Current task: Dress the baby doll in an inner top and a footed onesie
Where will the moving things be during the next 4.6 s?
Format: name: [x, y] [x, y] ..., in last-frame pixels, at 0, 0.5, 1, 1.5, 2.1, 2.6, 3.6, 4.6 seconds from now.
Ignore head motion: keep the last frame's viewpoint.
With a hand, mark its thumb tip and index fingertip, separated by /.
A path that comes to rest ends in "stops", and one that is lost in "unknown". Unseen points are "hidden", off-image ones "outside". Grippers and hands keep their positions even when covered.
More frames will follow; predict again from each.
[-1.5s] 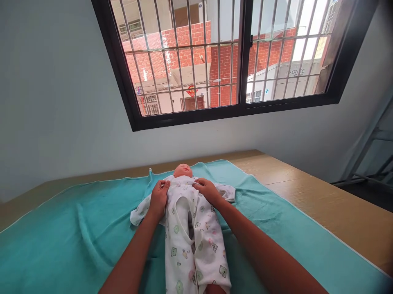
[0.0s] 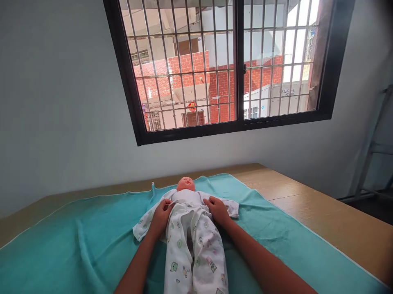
white printed baby pants: [194, 247] [194, 251] [193, 247] [196, 235] [196, 234] [198, 237] [195, 243] [199, 260]
left hand: [175, 202]/[174, 207] [176, 200]/[173, 206] [173, 205]/[171, 209] [177, 227]/[179, 225] [178, 212]/[180, 207] [176, 210]/[177, 205] outside outside
right hand: [204, 199]/[210, 207] [195, 201]/[200, 205] [196, 196]/[198, 201] [207, 207]/[206, 208] [205, 211]/[202, 207] unknown

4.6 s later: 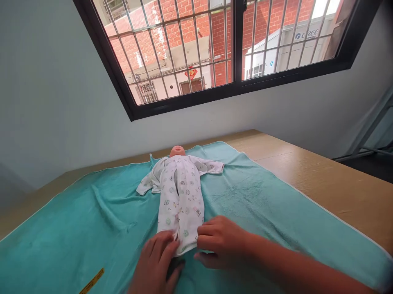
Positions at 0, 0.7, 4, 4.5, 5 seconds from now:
white printed baby top: [179, 162] [179, 162] [179, 162] [180, 167] [180, 171]
white printed baby pants: [181, 202] [168, 208] hidden [183, 206] [183, 206]
left hand: [176, 257]/[179, 247] [147, 273]/[157, 272] unknown
right hand: [198, 256]/[206, 251] [202, 241]/[195, 248] [205, 192]/[204, 197] [208, 190]/[207, 194] [211, 181]/[213, 185]

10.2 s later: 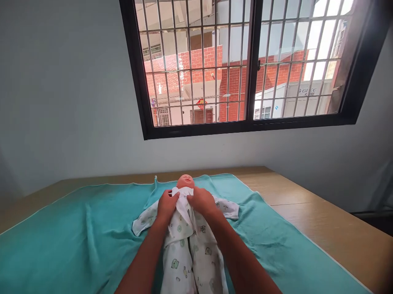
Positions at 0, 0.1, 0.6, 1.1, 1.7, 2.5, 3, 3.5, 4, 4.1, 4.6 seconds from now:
right hand: [189, 197]/[191, 197] [191, 198]/[194, 202] [190, 186]/[191, 190] [189, 191]/[191, 196] [186, 193]/[189, 196] unknown

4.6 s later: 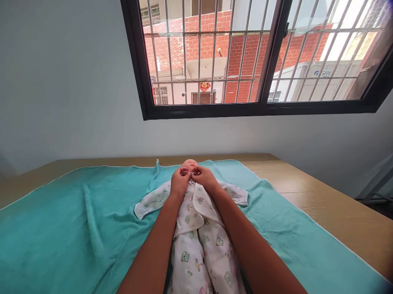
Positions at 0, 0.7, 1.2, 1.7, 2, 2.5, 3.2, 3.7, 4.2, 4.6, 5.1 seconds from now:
left hand: [192, 173]/[189, 170] [191, 173]/[186, 167] [194, 185]/[194, 184] [198, 182]/[197, 183] [198, 182]/[197, 184] [196, 176]/[193, 177] [196, 175]/[193, 174] [197, 177]/[195, 176] [197, 177]/[195, 176] [198, 177]/[197, 176] [196, 179]/[197, 178]
right hand: [192, 177]/[191, 175] [192, 173]/[188, 174] [197, 180]/[200, 183] [199, 179]/[202, 182] [198, 179]/[200, 181] [202, 176]/[203, 178] [199, 176]/[200, 179] [199, 176]/[200, 179] [199, 176]/[201, 179] [198, 178]/[200, 179] [193, 183]/[197, 180]

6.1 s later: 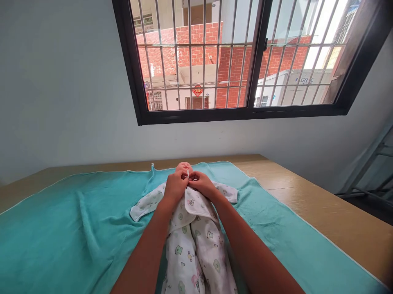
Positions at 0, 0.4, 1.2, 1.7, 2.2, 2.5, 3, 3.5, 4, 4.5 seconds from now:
left hand: [187, 179]/[190, 177] [185, 179]/[187, 176] [186, 177]/[184, 175] [186, 178]/[188, 180] [189, 179]/[188, 181] [190, 178]/[187, 177] [183, 184]/[184, 183] [187, 196]/[191, 194] [196, 190]/[194, 194] [194, 184]/[190, 190]
right hand: [187, 184]/[188, 180] [189, 183]/[187, 180] [189, 181]/[189, 182] [190, 181]/[190, 182] [189, 179]/[191, 180] [189, 177]/[189, 180] [188, 181]/[194, 185] [188, 193]/[196, 195] [192, 187]/[197, 189] [191, 185]/[194, 189]

